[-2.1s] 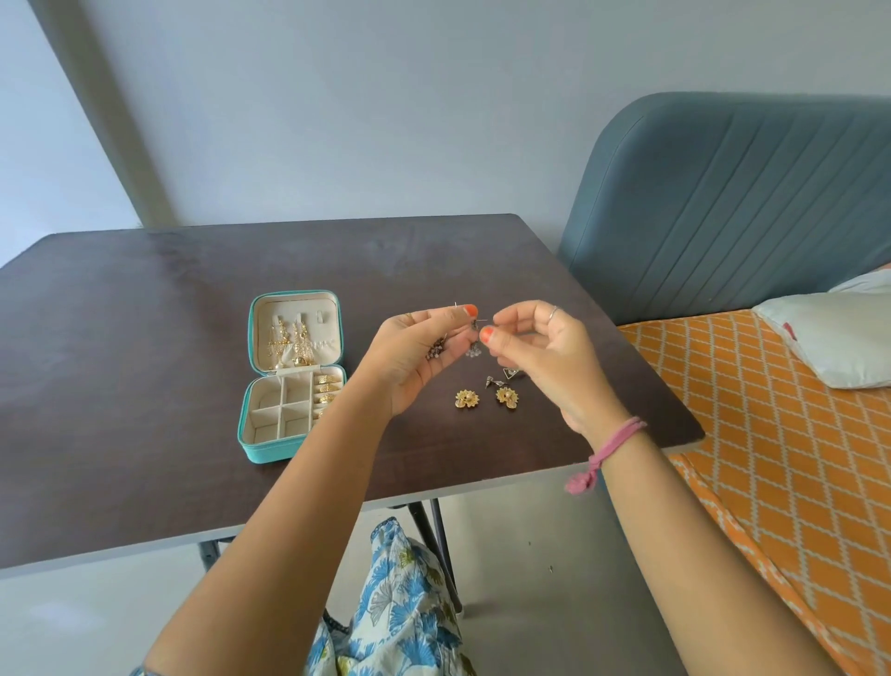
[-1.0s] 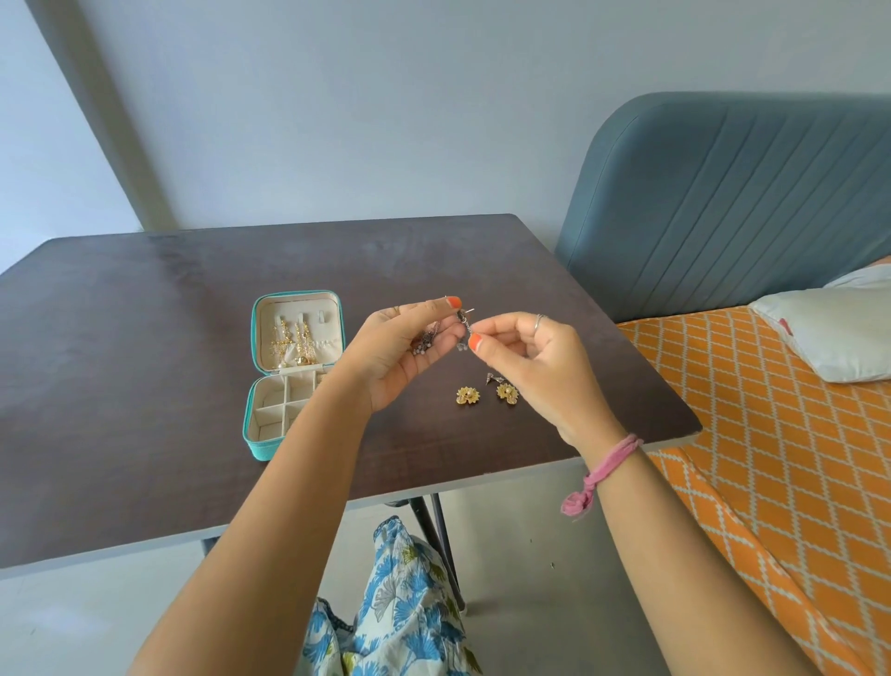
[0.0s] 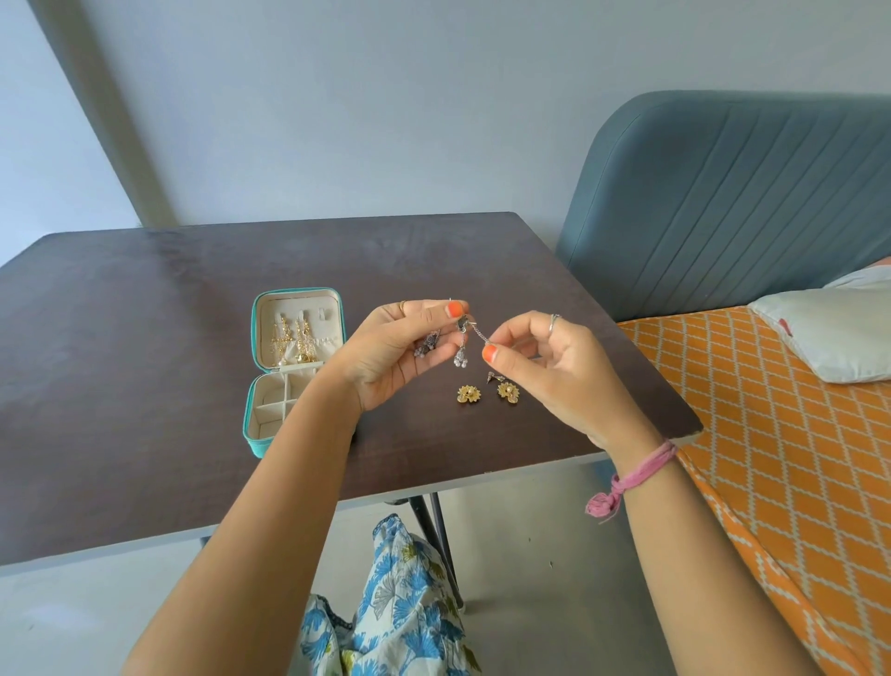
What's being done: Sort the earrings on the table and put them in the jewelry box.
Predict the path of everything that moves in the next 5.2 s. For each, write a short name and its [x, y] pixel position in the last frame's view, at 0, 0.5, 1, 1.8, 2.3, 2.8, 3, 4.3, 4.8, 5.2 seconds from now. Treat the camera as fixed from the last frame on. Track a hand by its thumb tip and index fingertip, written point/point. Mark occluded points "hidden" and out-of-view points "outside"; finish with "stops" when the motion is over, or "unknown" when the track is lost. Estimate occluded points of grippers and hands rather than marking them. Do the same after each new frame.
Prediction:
silver dangling earring: [465, 340] [467, 349] [480, 352] [477, 339] [482, 327] [474, 321] [480, 325] [480, 303] [472, 318] [466, 330]
silver dangling earring: [427, 344] [424, 352] [430, 349] [451, 312] [443, 321] [450, 320] [443, 315] [431, 312] [448, 317] [451, 336]
left hand: [461, 311]/[472, 313] [464, 321]/[470, 321] [473, 313]/[476, 315] [469, 320]/[471, 305] [461, 298]/[468, 301] [460, 290]/[473, 305] [455, 293]/[460, 309] [432, 276]/[449, 274] [416, 298]/[453, 291] [437, 325]/[461, 312]
right hand: [489, 348]/[489, 350] [500, 348]/[489, 345] [491, 320]/[485, 316] [485, 317]/[475, 302] [490, 301]/[484, 291] [484, 298]/[478, 282] [486, 295]/[478, 282] [541, 252]/[476, 274] [517, 266]/[466, 292] [472, 308]/[462, 305]

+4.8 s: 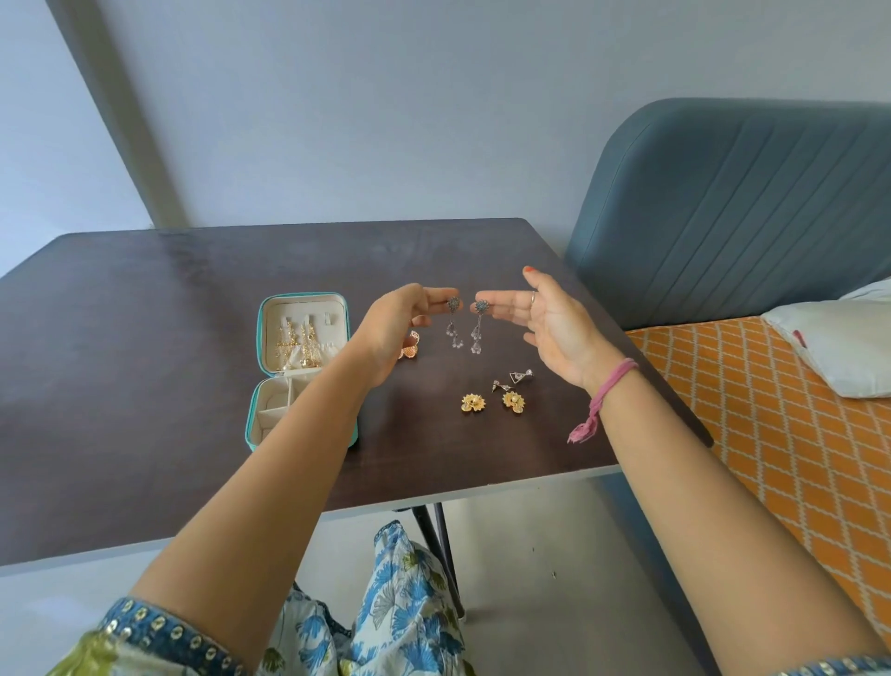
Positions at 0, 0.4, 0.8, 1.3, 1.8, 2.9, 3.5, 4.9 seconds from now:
silver dangling earring: [477, 326] [471, 338] [471, 345] [472, 347] hidden hidden hidden hidden
silver dangling earring: [454, 325] [456, 344] [455, 349] [455, 348] hidden hidden hidden hidden
small triangular earring: [500, 386] [500, 386] [500, 386] [500, 386] [500, 386] [497, 371] [482, 353] [409, 352]
small triangular earring: [519, 376] [519, 376] [519, 376] [519, 376] [519, 376] [527, 364] [506, 352] [454, 356]
left hand: [421, 305]/[460, 298] [442, 332]/[467, 319] [450, 328]/[456, 330] [443, 324]/[457, 331] [477, 352]/[485, 358] [480, 358]/[493, 363] [479, 344]/[492, 331] [405, 355]/[410, 348]
right hand: [524, 274]/[472, 300] [478, 315]/[468, 313] [470, 329]/[464, 324] [468, 331]/[466, 331] [534, 349]/[534, 358] [535, 353]/[528, 352] [501, 337]/[501, 323] [465, 350]/[449, 344]

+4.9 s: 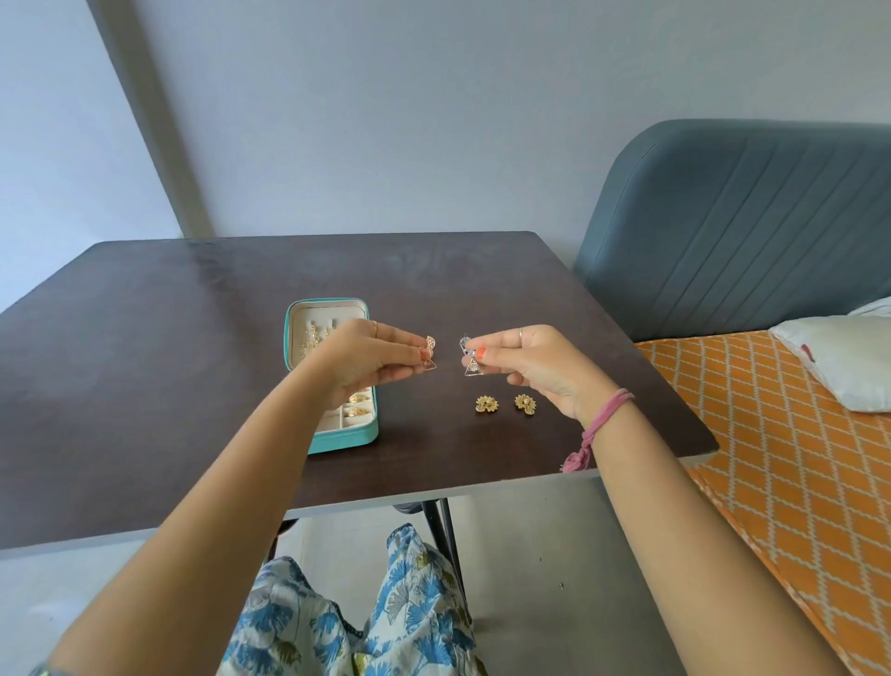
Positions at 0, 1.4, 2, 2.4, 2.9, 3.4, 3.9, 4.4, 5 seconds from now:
small triangular earring: [429, 354] [421, 384] stops
small triangular earring: [471, 358] [434, 385] stops
gold and green earring: [486, 404] [486, 404] [486, 404] [491, 407] [496, 407] [477, 393] [489, 373] [482, 376] [489, 392]
gold and green earring: [525, 404] [525, 404] [525, 404] [523, 402] [528, 402] [542, 387] [542, 368] [526, 378] [511, 388]
left hand: [425, 357]/[429, 350] [416, 365]/[417, 351] [485, 413]/[487, 380] [490, 409]/[489, 382] [490, 401]/[492, 390] [486, 371]/[478, 387] [482, 369]/[498, 360] [472, 377]/[493, 359] [494, 397]/[497, 381]
right hand: [481, 353]/[466, 348] [479, 355]/[463, 354] [544, 407]/[530, 387] [540, 414]/[524, 407] [537, 420]/[529, 398] [550, 383]/[541, 368] [552, 357]/[537, 342] [539, 370]/[521, 358] [514, 381]/[503, 371]

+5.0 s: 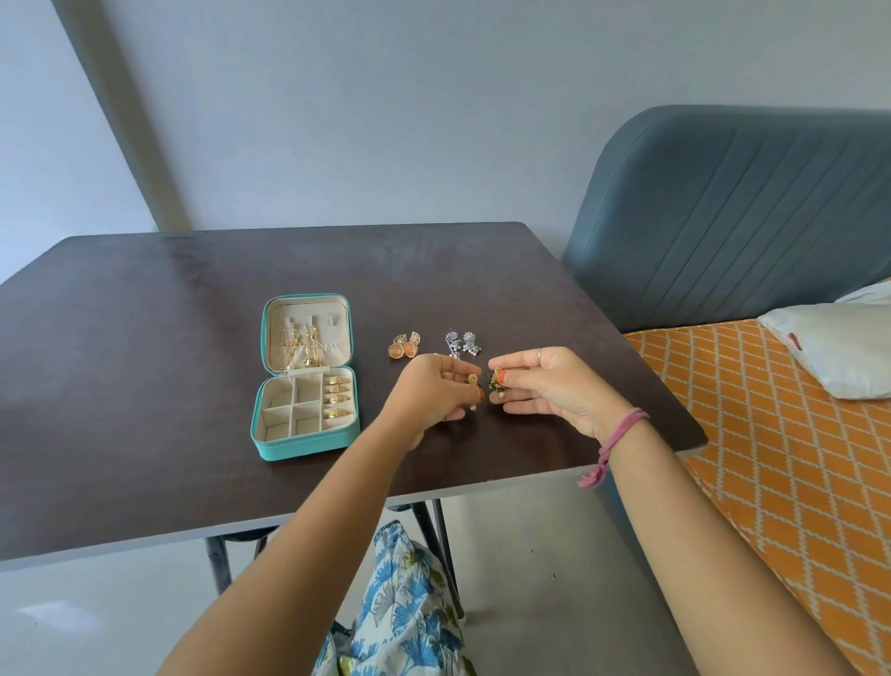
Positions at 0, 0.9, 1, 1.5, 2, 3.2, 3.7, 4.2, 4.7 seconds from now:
peach drop earring: [397, 347] [397, 347] [397, 347] [397, 347] [397, 347] [373, 294] [354, 306] [285, 318] [254, 374]
peach drop earring: [412, 346] [412, 346] [412, 346] [412, 346] [412, 346] [397, 290] [385, 303] [350, 312] [282, 361]
left hand: [479, 395]/[483, 377] [479, 385]/[486, 383] [479, 384]/[487, 382] [395, 324]/[406, 328] [390, 334]/[389, 339] [376, 275]/[383, 275] [357, 281]/[367, 278] [277, 285]/[304, 291] [236, 357]/[272, 345]
right hand: [500, 378]/[489, 368] [494, 376]/[486, 370] [493, 377]/[484, 372] [500, 356]/[491, 353] [436, 332]/[425, 338] [402, 276]/[397, 268] [390, 288]/[385, 280] [362, 276]/[349, 290] [321, 316]/[282, 335]

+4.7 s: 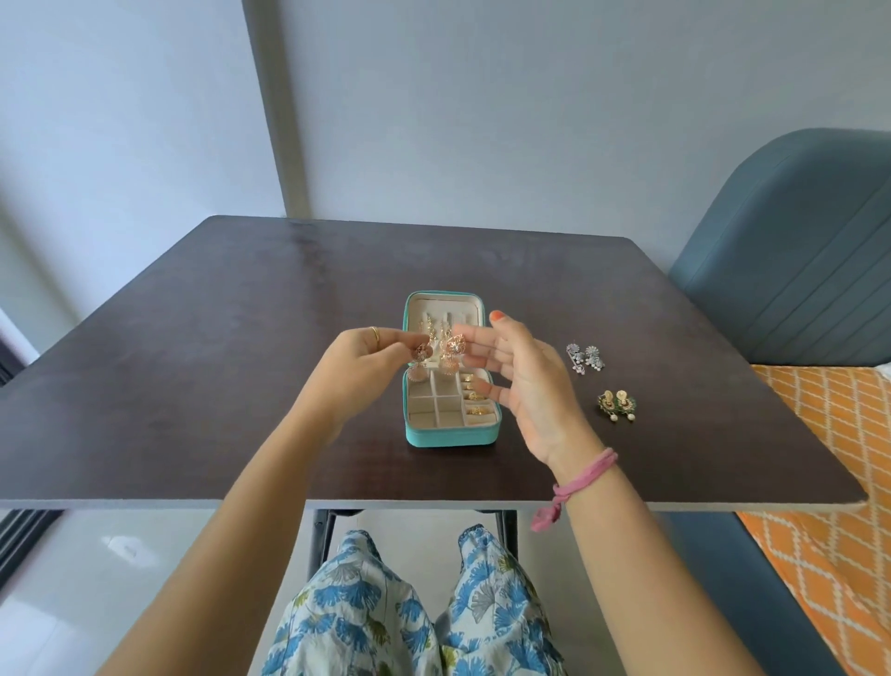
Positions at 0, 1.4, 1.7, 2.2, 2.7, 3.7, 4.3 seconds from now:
peach drop earring: [419, 362] [421, 386] stops
peach drop earring: [452, 354] [459, 381] [458, 382] [443, 371] [425, 366] [426, 385] [419, 391]
left hand: [402, 345]/[434, 337] [417, 363]/[422, 369] [419, 366]/[423, 370] [406, 377]/[417, 371] [395, 375]/[413, 369] [398, 376]/[422, 365] [392, 373]/[421, 364]
right hand: [494, 316]/[453, 330] [476, 352]/[464, 357] [473, 355]/[463, 357] [449, 353]/[447, 348] [438, 345]/[432, 346] [436, 377]/[430, 364] [430, 387]/[428, 377]

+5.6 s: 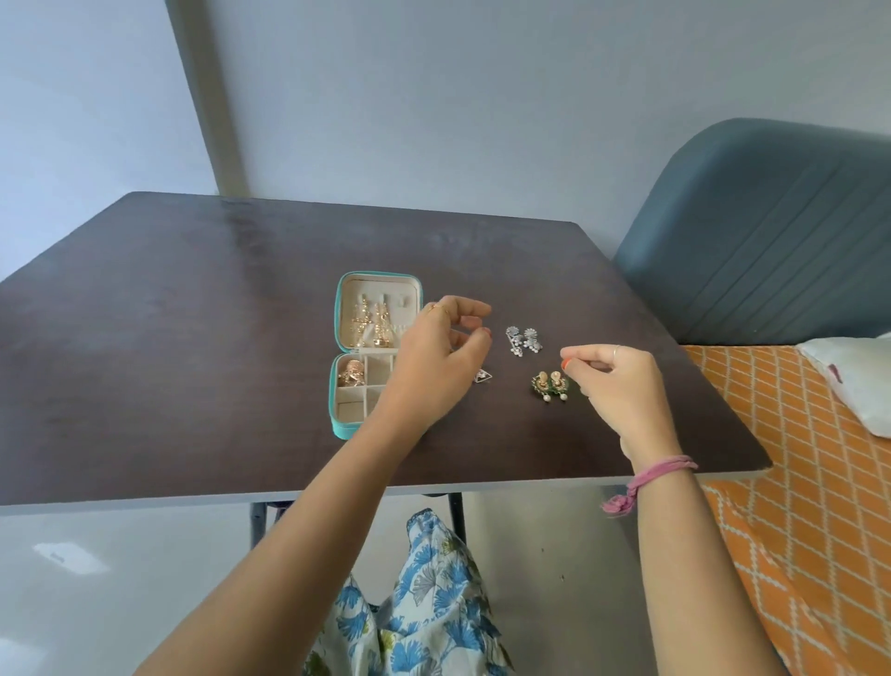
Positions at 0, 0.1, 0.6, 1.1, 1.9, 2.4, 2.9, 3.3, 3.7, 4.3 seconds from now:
gold and green earring: [542, 385] [542, 385] [542, 385] [534, 376] [518, 355] [360, 349] [373, 364] [374, 371] stops
gold and green earring: [560, 385] [560, 385] hidden hidden [531, 351] [447, 351] [434, 345] [434, 350] [435, 350] [408, 352]
left hand: [482, 326]/[490, 309] [500, 342]/[513, 325] [543, 373]/[529, 356] [535, 372]/[530, 370] [520, 359]/[527, 345] [359, 337]/[369, 324] [345, 336]/[381, 348] [371, 356]/[377, 370] [375, 355]/[386, 354] [372, 353]/[371, 342]
right hand: [571, 359]/[560, 350] [586, 363]/[575, 354] [567, 362]/[561, 368] [561, 374]/[552, 384] [533, 341]/[522, 326] [453, 335]/[442, 324] [469, 303]/[433, 322] [463, 310]/[432, 327] [457, 313]/[432, 327] [417, 342]/[406, 325]

